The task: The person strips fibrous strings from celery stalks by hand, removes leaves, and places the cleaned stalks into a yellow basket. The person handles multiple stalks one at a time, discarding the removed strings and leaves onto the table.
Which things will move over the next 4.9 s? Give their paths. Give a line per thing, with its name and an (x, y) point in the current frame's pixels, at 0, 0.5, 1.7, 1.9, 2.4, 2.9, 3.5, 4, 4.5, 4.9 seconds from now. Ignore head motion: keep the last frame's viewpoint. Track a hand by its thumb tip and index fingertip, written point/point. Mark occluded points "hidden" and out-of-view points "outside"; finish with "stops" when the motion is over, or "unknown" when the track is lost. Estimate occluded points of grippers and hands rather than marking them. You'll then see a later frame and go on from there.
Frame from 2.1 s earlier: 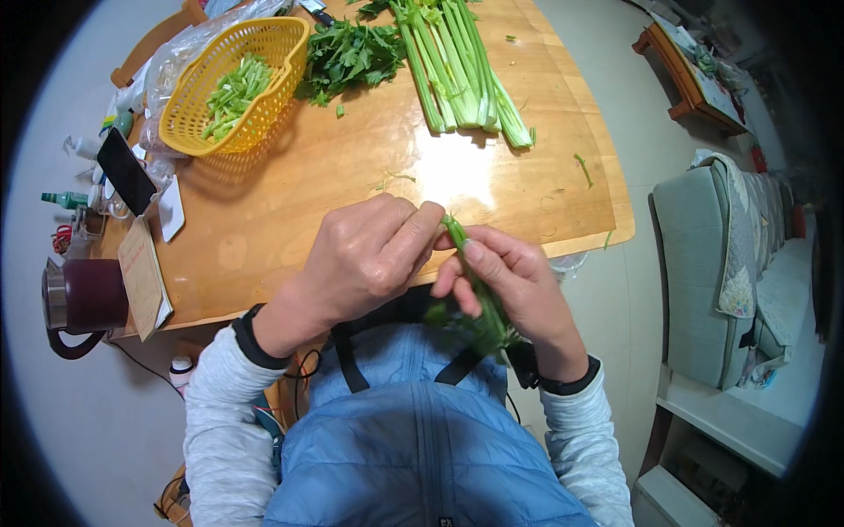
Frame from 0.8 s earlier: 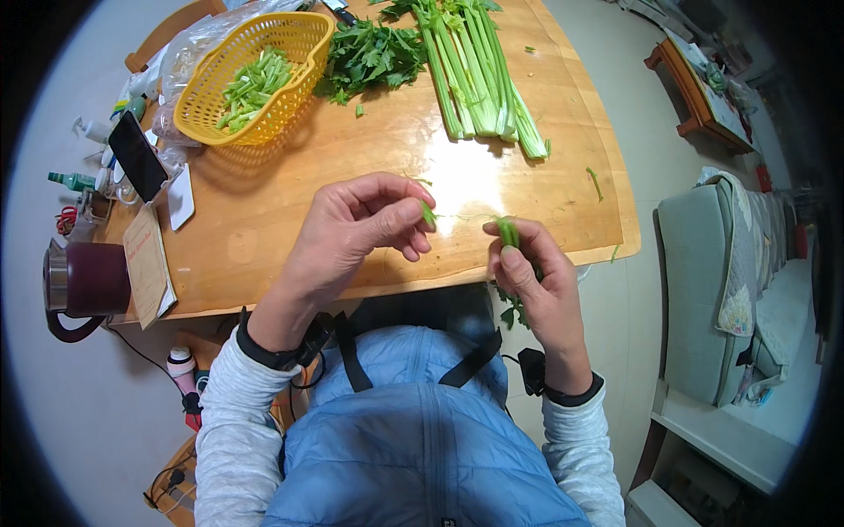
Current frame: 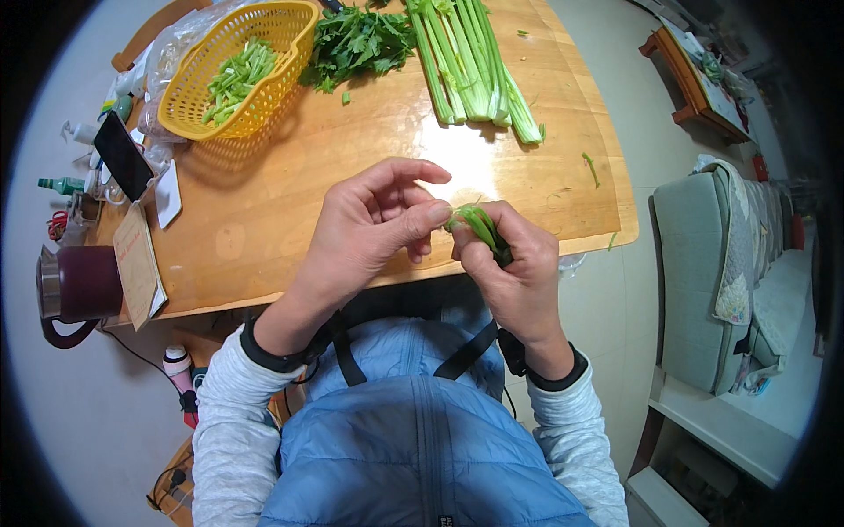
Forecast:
thin green celery stalk: (483, 228) (483, 225) (465, 206) (468, 226) (465, 197) (456, 248) (492, 216) (503, 204) (513, 205) (538, 196)
sprig of celery leaves: hidden hidden (459, 302) (419, 319) (464, 281) (411, 327) (426, 327) (437, 324) (432, 336) (442, 327)
left hand: (439, 209)/(444, 207) (438, 212)/(452, 213) (439, 227)/(445, 197) (416, 205)/(422, 184) (451, 215)/(444, 193) (447, 212)/(446, 204) (472, 263)/(483, 254) (462, 256)/(492, 263) (460, 271)/(484, 277) (465, 267)/(472, 282)
right hand: (460, 238)/(454, 219) (460, 237)/(453, 225) (451, 199)/(439, 214) (475, 198)/(425, 207) (472, 193)/(460, 174) (454, 199)/(455, 187) (516, 134)/(508, 138) (499, 197)/(472, 194) (517, 202)/(484, 198) (550, 182)/(524, 173)

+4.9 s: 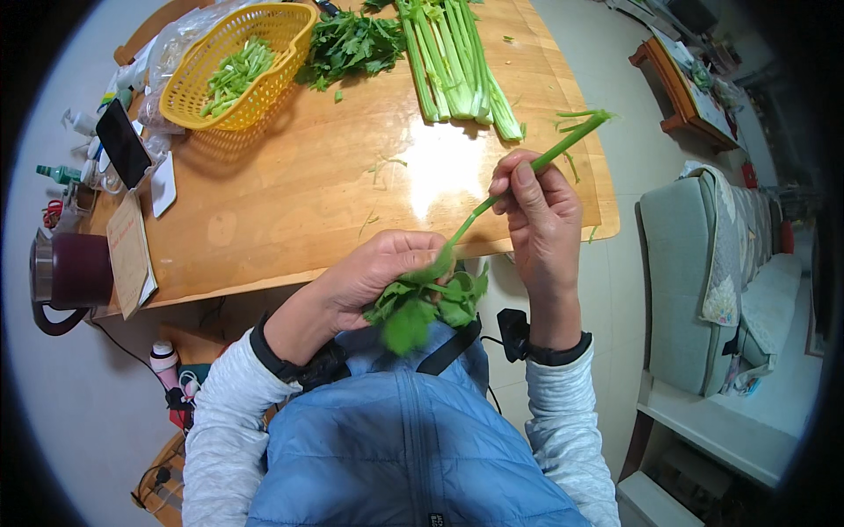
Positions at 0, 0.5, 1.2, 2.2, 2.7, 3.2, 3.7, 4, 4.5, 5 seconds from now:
thin green celery stalk: (514, 182) (528, 188) (516, 200) (524, 271) (515, 267) (456, 294) (457, 285) (456, 265) (516, 213) (517, 239)
sprig of celery leaves: (422, 303) (398, 301) (350, 63) (329, 102) stops
left hand: (445, 248)/(453, 266) (432, 251)/(444, 266) (373, 28)/(371, 8) (405, 207)/(434, 182) (401, 220)/(418, 198) (423, 202)/(429, 178) (445, 238)/(443, 217) (426, 258)/(416, 241) (331, 218)/(333, 213) (347, 170)/(343, 145)
right hand: (526, 169)/(501, 162) (554, 167)/(533, 155) (517, 178)/(489, 168) (495, 230)/(468, 262) (500, 238)/(493, 276) (446, 252)/(414, 292) (467, 239)/(431, 266) (455, 218)/(428, 226) (552, 175)/(533, 178) (519, 202)/(504, 201)

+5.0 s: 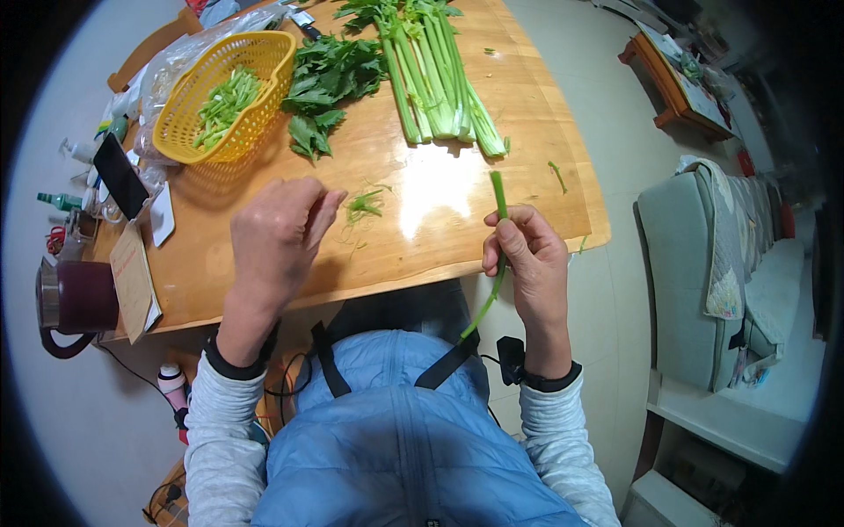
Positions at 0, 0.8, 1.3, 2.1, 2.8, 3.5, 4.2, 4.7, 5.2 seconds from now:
thin green celery stalk: (501, 257) (449, 250) (441, 247) (429, 251) (463, 252) (433, 299) (484, 264) (429, 259) (429, 250)
left hand: (332, 200)/(326, 176) (409, 247)/(399, 237) (415, 255)/(423, 220) (385, 221)/(405, 212) (286, 131)/(274, 70) (398, 280)/(402, 258) (349, 227)/(353, 199) (397, 264)/(417, 235) (413, 255)/(414, 239)
right hand: (500, 221)/(487, 220) (456, 265)/(444, 244) (442, 269)/(443, 230) (436, 272)/(433, 237) (458, 250)/(447, 227) (444, 250)/(428, 261) (484, 243)/(480, 245) (435, 265)/(431, 259) (430, 258)/(428, 251)

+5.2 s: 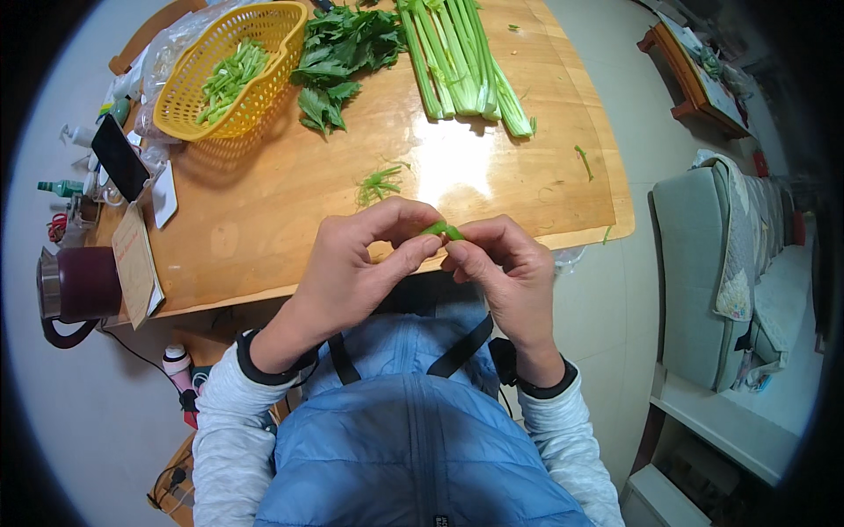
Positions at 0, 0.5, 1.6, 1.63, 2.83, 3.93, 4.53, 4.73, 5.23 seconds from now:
thin green celery stalk: (452, 235) (465, 242) (473, 247) (473, 242) (445, 214) (495, 207) outside hidden hidden
clump of celery strings: (378, 183) (378, 183) (378, 183) (378, 183) (378, 183) (378, 183) (378, 183) (378, 183) (433, 185)
short green celery piece: hidden hidden hidden hidden hidden (417, 227) (319, 194) hidden hidden
left hand: (436, 240)/(436, 223) (388, 188)/(401, 175) (426, 267)/(430, 247) (423, 266)/(426, 249) (429, 216)/(429, 210) (404, 241)/(411, 224) (305, 166)/(316, 152) (350, 196)/(332, 152) (411, 199)/(412, 185)
right hand: (453, 243)/(450, 235) (464, 252)/(464, 242) (489, 219)/(470, 216) (497, 215)/(477, 212) (446, 243)/(459, 225) (520, 189)/(504, 187) outside outside (581, 175)/(580, 153)

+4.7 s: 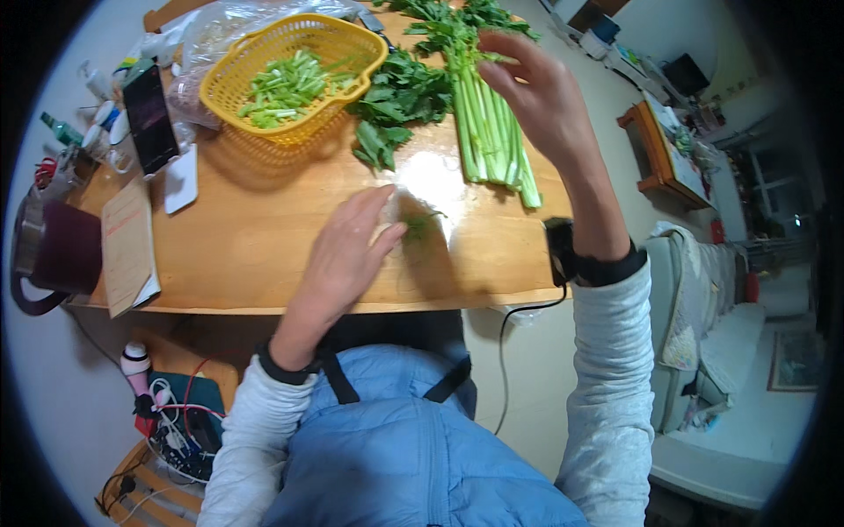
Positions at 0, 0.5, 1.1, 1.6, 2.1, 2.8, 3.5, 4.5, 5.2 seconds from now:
clump of celery strings: (419, 224) (459, 236) (527, 249) (530, 248) (527, 242) (557, 220) hidden hidden hidden
left hand: (399, 233)/(387, 189) (436, 245)/(439, 233) (481, 231)/(492, 210) (451, 235)/(466, 218) (442, 263)/(456, 236) (525, 289)/(551, 251) (510, 306)/(527, 251) (577, 358)/(591, 318) (542, 307)/(557, 290)
right hand: (489, 73)/(488, 52) (566, 242)/(568, 224) (540, 181)/(531, 173) (537, 274)/(558, 229) (528, 245)/(528, 233) (551, 223)/(553, 213) (560, 276)/(560, 274) (592, 297)/(561, 288) (559, 280)/(569, 274)

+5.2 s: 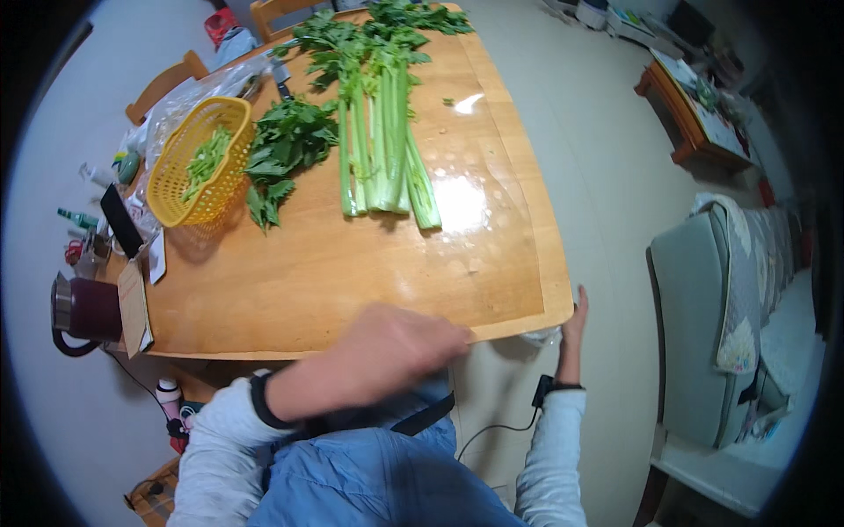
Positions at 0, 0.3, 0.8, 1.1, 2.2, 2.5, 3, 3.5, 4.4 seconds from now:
pale leafy celery stalk: hidden (357, 153) (337, 130) (330, 146) (322, 177) (382, 129) outside (287, 10) outside
short pale celery piece: hidden hidden hidden hidden hidden hidden hidden (283, 93) (193, 76)
left hand: (439, 356)/(461, 334) (344, 193)/(339, 174) (361, 174)/(362, 173) (365, 211)/(382, 184) (310, 277)/(306, 269) (302, 238)/(309, 236) (272, 95)/(277, 80) (284, 105)/(284, 82) (196, 74)/(208, 52)
right hand: (566, 292)/(580, 282) (581, 260)/(581, 234) (384, 195)/(385, 154) (373, 225)/(373, 204) (544, 248)/(537, 225) (324, 164)/(332, 162) (299, 13)/(300, 25) (290, 19)/(266, 53) outside/(330, 3)

